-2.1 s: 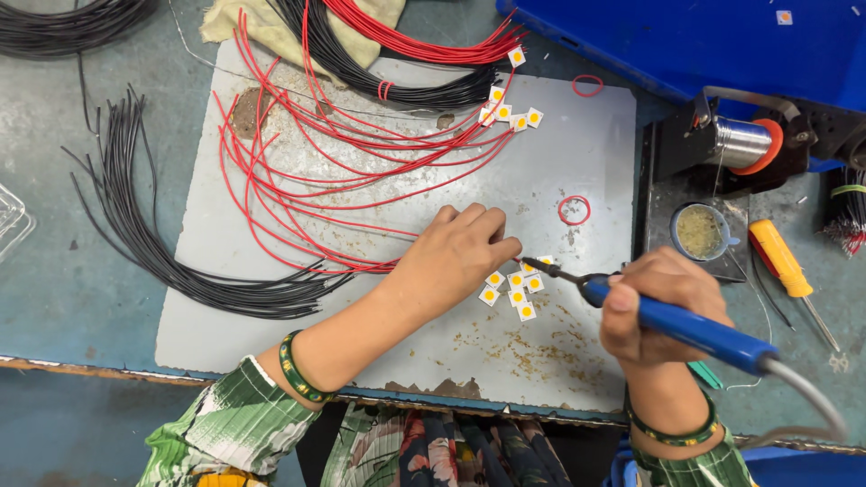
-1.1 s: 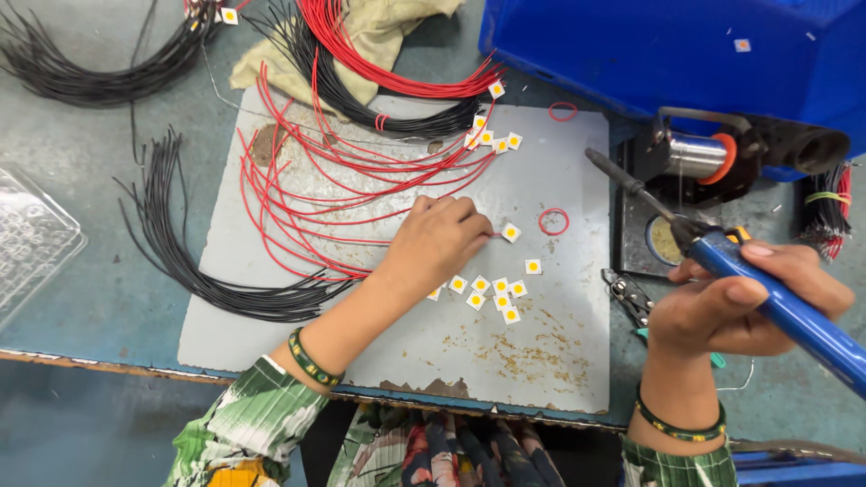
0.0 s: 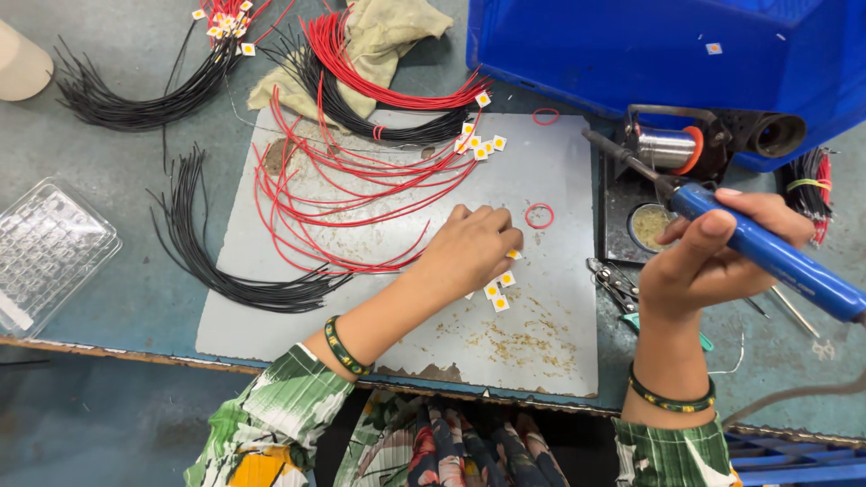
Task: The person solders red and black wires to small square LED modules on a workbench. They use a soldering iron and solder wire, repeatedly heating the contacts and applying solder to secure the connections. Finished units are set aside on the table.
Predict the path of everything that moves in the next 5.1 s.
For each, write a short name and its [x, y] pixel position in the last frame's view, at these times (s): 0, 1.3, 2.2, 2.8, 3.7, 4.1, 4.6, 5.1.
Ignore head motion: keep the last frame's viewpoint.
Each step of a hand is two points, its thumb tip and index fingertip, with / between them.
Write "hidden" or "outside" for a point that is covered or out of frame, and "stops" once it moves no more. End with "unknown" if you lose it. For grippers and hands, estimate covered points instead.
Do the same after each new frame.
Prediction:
blue soldering iron: [724, 223] [640, 226] [633, 219] [586, 233] [563, 242] [559, 241] [554, 245] [545, 246]
square white and yellow LED module: [514, 253] [481, 243] stops
thin red wire: hidden [311, 214] [324, 217] [337, 210] stops
left hand: [507, 267]/[513, 252] [409, 220]/[395, 213] [441, 211]/[442, 199] [438, 223]/[444, 211] [433, 230]/[446, 226] [433, 228]/[448, 225] [434, 232]/[447, 227] [438, 233]/[447, 227]
right hand: [725, 225]/[736, 200] [619, 218]/[633, 204] [612, 206]/[618, 206] [569, 233]/[592, 216] [540, 238]/[562, 224] [534, 236]/[556, 222] [529, 236]/[550, 226] [515, 233]/[541, 223]

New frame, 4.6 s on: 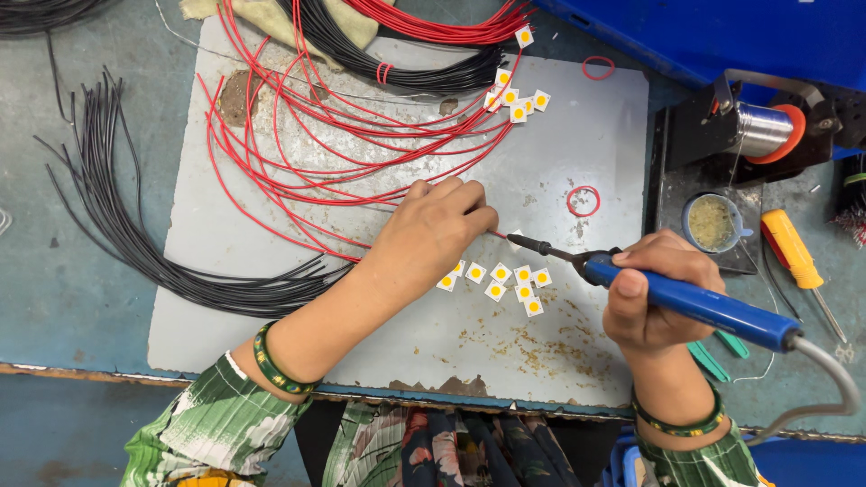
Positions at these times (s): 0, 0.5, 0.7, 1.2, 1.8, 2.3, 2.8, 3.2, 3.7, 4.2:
blue soldering iron: [655, 288] [655, 298] [644, 298] [638, 295] [636, 295] [637, 292] [678, 285] [722, 274] outside outside
square white and yellow LED module: [516, 239] [516, 239] [516, 239] [516, 239] [516, 239] [516, 239] [516, 239] [516, 239] [509, 237] [492, 183]
thin red wire: [341, 203] [336, 206] [337, 206] [337, 207] [336, 206] [336, 207] [336, 208] [335, 208] [324, 214] [319, 216]
left hand: [468, 234]/[485, 228] [473, 237]/[484, 229] [471, 236]/[484, 230] [477, 235]/[484, 233] [479, 238]/[482, 232] [482, 239]/[481, 231] [482, 240]/[483, 230] [481, 241]/[484, 231] [475, 244]/[477, 234] [465, 218]/[463, 201]
right hand: [624, 274]/[643, 256] [616, 277]/[644, 260] [606, 280]/[633, 263] [599, 271]/[626, 260] [600, 273]/[627, 262] [601, 273]/[628, 259] [651, 275]/[670, 256] [709, 270]/[723, 238] outside outside

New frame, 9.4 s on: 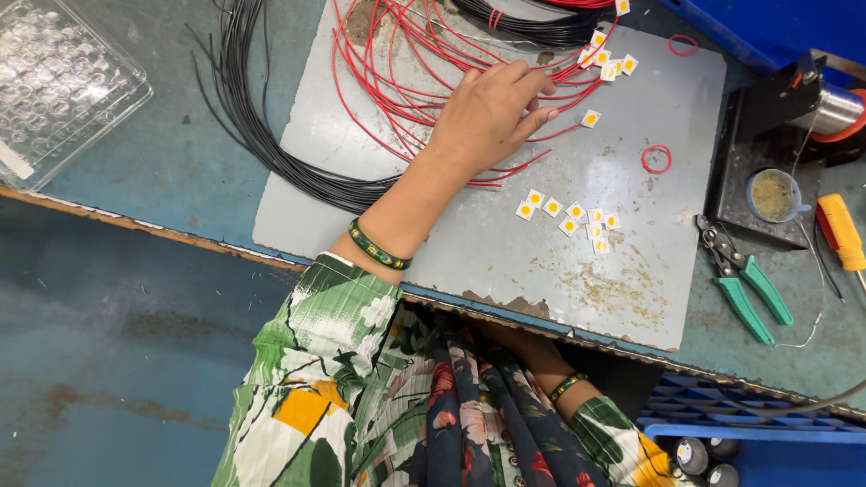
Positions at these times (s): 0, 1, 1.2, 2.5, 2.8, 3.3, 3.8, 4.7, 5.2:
blue soldering iron: hidden hidden hidden hidden outside outside outside [820, 190] [824, 183]
square white and yellow LED module: [552, 207] [552, 207] [552, 207] [552, 207] [552, 207] [552, 207] [552, 207] [552, 207] [559, 191]
thin red wire: hidden hidden hidden hidden hidden hidden [406, 151] [433, 136] [439, 143]
left hand: [552, 114]/[546, 89] [552, 115]/[545, 94] [553, 115]/[545, 94] [545, 143]/[541, 125] [524, 138]/[530, 129] [514, 174]/[506, 161] [522, 158]/[514, 151] [532, 197]/[535, 178] [545, 207]/[543, 194]
right hand: [465, 325]/[463, 297] [463, 322]/[462, 289] [463, 322]/[462, 288] [506, 403]/[497, 363] [810, 288]/[790, 302] outside outside [777, 234]/[788, 218] [782, 225]/[793, 210]

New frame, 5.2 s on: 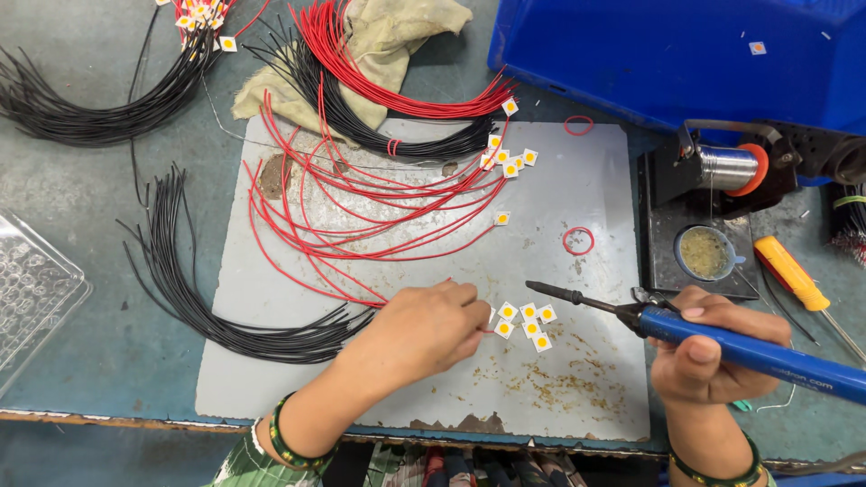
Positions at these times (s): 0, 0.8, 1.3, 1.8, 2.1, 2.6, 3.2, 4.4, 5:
blue soldering iron: [706, 341] [710, 347] [707, 346] [636, 393] [601, 388] [604, 386] [593, 387] [589, 389] [569, 390]
square white and yellow LED module: [489, 315] [491, 322] [490, 335] stops
left hand: [476, 337]/[472, 323] [479, 318]/[470, 306] [468, 333]/[463, 318] [465, 342]/[461, 327] [460, 334]/[460, 321] [464, 337]/[467, 325] [461, 330]/[464, 325] stops
right hand: [703, 350]/[720, 314] [708, 350]/[723, 316] [700, 355]/[715, 316] [625, 380]/[645, 347] [603, 375]/[619, 341] [603, 380]/[615, 346] [593, 375]/[606, 345] [585, 376]/[599, 349] [559, 372]/[575, 352]

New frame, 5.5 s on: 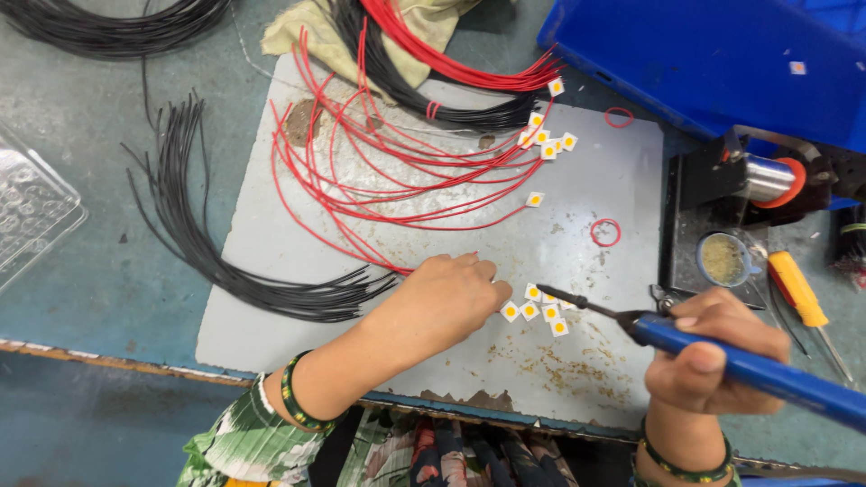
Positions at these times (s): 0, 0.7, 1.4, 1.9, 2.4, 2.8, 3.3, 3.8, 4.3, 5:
blue soldering iron: [710, 357] outside outside stops
square white and yellow LED module: [510, 311] [504, 310] [519, 222] [538, 233] stops
thin red wire: [371, 261] [379, 284] [379, 275] [427, 395] stops
left hand: [478, 304]/[485, 301] [472, 317]/[481, 297] [483, 235]/[485, 215] [463, 300]/[459, 276] [434, 283]/[427, 266] [441, 284]/[436, 272] [422, 275]/[416, 263] [422, 275]/[418, 262] [424, 274]/[421, 260] [435, 299]/[432, 292]
right hand: [710, 349]/[717, 324] outside [767, 363]/[791, 356] [487, 422]/[491, 403] [443, 404]/[435, 363] [423, 400]/[425, 364] [406, 387]/[420, 359] [417, 381]/[433, 352] [433, 392]/[447, 356] [472, 395]/[478, 368]

